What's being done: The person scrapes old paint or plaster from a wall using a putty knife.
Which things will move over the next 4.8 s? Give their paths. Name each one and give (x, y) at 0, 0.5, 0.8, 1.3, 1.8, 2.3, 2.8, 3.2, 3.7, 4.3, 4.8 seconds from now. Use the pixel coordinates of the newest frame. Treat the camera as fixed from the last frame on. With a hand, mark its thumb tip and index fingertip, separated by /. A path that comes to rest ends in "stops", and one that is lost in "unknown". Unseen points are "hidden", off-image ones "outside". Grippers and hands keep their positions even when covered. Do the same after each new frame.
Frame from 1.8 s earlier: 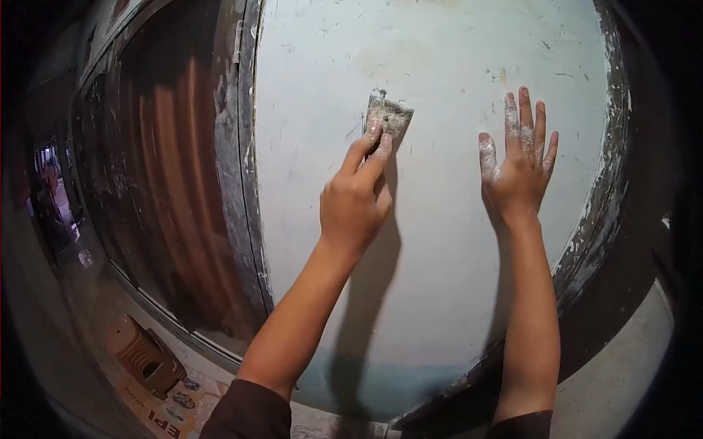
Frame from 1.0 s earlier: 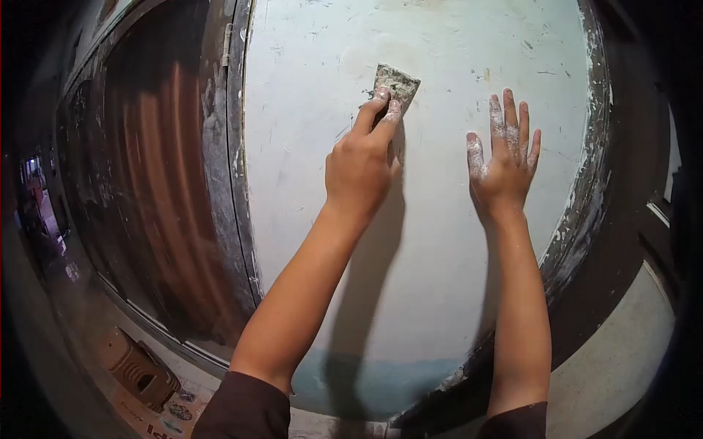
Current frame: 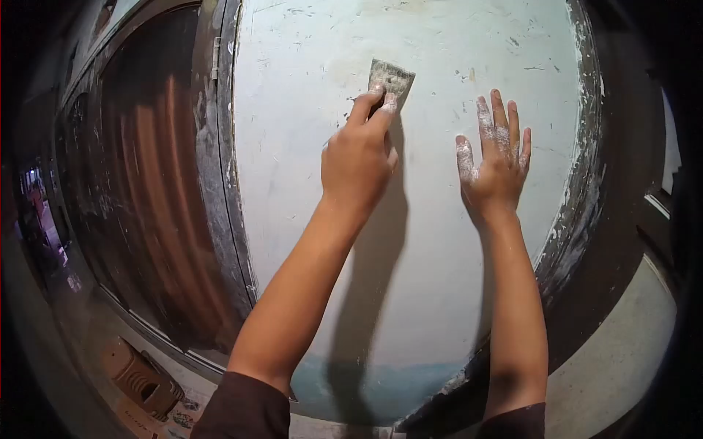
metal putty knife: (390, 85) (390, 100) (391, 103) (367, 109) (355, 99) (344, 95) (340, 89) (339, 89) (337, 107) (338, 141) (345, 120)
left hand: (376, 139)/(388, 109) (380, 160)/(390, 134) (379, 158)/(390, 130) (355, 168)/(369, 128) (341, 154)/(353, 123) (327, 151)/(339, 116) (326, 142)/(336, 113) (327, 140)/(338, 112) (322, 166)/(336, 133) (326, 189)/(338, 159) (335, 172)/(343, 149)

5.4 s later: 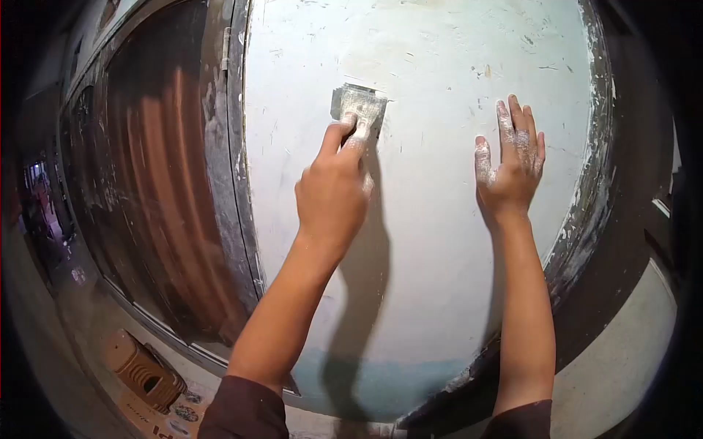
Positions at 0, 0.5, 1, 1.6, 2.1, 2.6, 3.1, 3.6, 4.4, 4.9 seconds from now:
metal putty knife: (361, 111) (354, 103) (347, 101) (354, 108) (357, 129) (366, 129) (370, 129) (379, 123) (379, 135) (374, 136)
left hand: (347, 164)/(359, 138) (341, 153)/(355, 124) (332, 147)/(346, 122) (348, 153)/(353, 137) (346, 181)/(355, 158) (357, 180)/(368, 151) (358, 201)/(369, 149) (362, 197)/(378, 147) (366, 205)/(378, 158) (360, 205)/(374, 157)

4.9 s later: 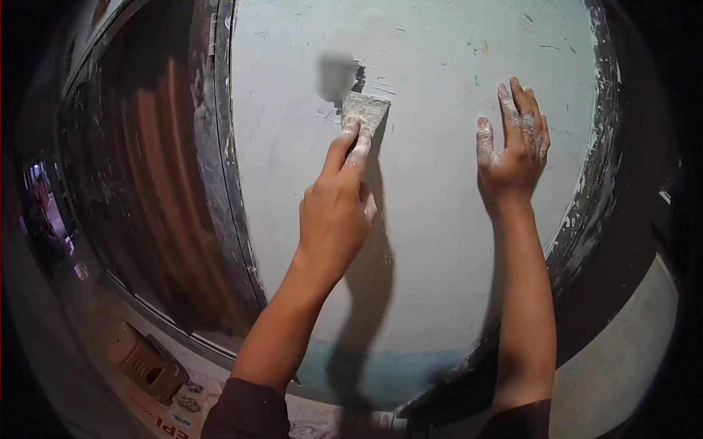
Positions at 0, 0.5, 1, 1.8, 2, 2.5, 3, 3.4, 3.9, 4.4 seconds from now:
metal putty knife: (364, 115) (357, 109) (351, 117) (346, 95) (345, 109) (352, 89) (353, 76) (356, 96) stops
left hand: (350, 187)/(364, 136) (342, 183)/(354, 135) (334, 185)/(349, 136) (329, 165)/(342, 122) (329, 175)/(342, 131) (335, 162)/(349, 114) (329, 142)/(344, 101) (335, 158)/(350, 115) (335, 162)/(348, 119) (337, 162)/(348, 121)

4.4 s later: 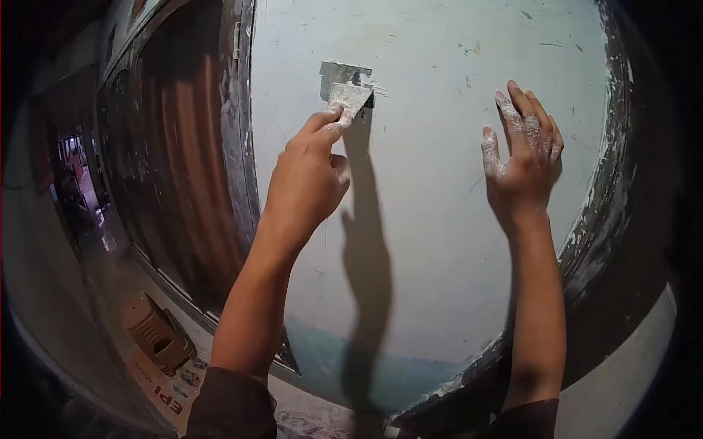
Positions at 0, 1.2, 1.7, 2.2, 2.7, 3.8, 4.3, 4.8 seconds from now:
metal putty knife: (348, 101) (354, 83) (350, 106) (357, 98) (358, 85) (361, 105) (364, 95) (364, 90)
left hand: (329, 157)/(342, 121) (335, 136)/(346, 102) (331, 164)/(344, 127) (337, 154)/(350, 120) (342, 141)/(352, 108) (345, 167)/(355, 131) (351, 150)/(361, 116) (350, 141)/(357, 110)

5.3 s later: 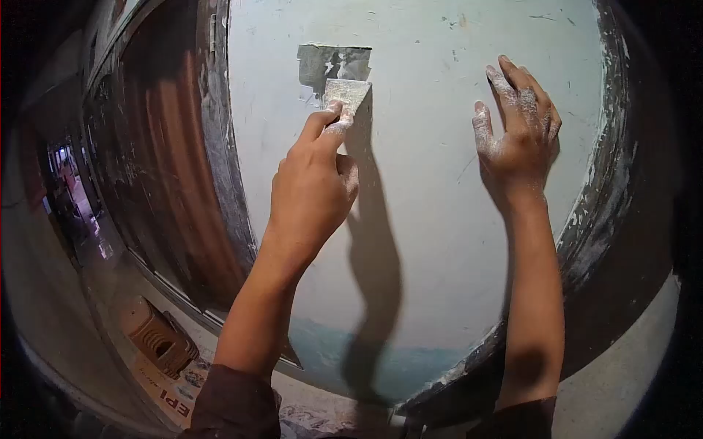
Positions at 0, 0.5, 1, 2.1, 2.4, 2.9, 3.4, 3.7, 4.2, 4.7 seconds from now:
metal putty knife: (345, 99) (349, 79) (345, 99) (352, 88) (356, 69) (351, 113) (352, 115) (353, 104) (360, 73) (352, 81)
left hand: (332, 157)/(342, 122) (338, 139)/(346, 105) (335, 162)/(344, 125) (340, 151)/(351, 111) (348, 130)/(355, 97) (343, 181)/(350, 138) (344, 181)/(354, 141) (342, 167)/(353, 129) (349, 132)/(357, 97) (342, 143)/(350, 105)

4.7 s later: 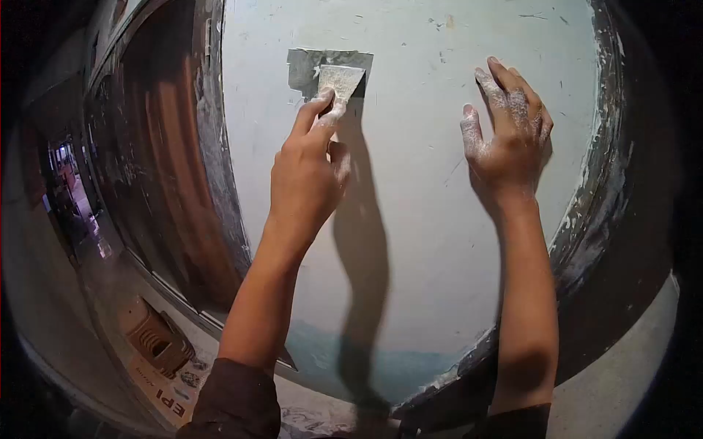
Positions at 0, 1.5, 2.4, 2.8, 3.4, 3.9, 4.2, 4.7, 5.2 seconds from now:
metal putty knife: (339, 86) (286, 108) (273, 86) (275, 71) (271, 96) (266, 89) (275, 96) (285, 71) (295, 71)
left hand: (329, 147)/(337, 109) (280, 167)/(283, 125) (273, 140)/(277, 103) (270, 123)/(274, 85) (273, 149)/(273, 120) (263, 143)/(267, 104) (274, 153)/(275, 112) (281, 127)/(285, 91) (291, 122)/(296, 87)

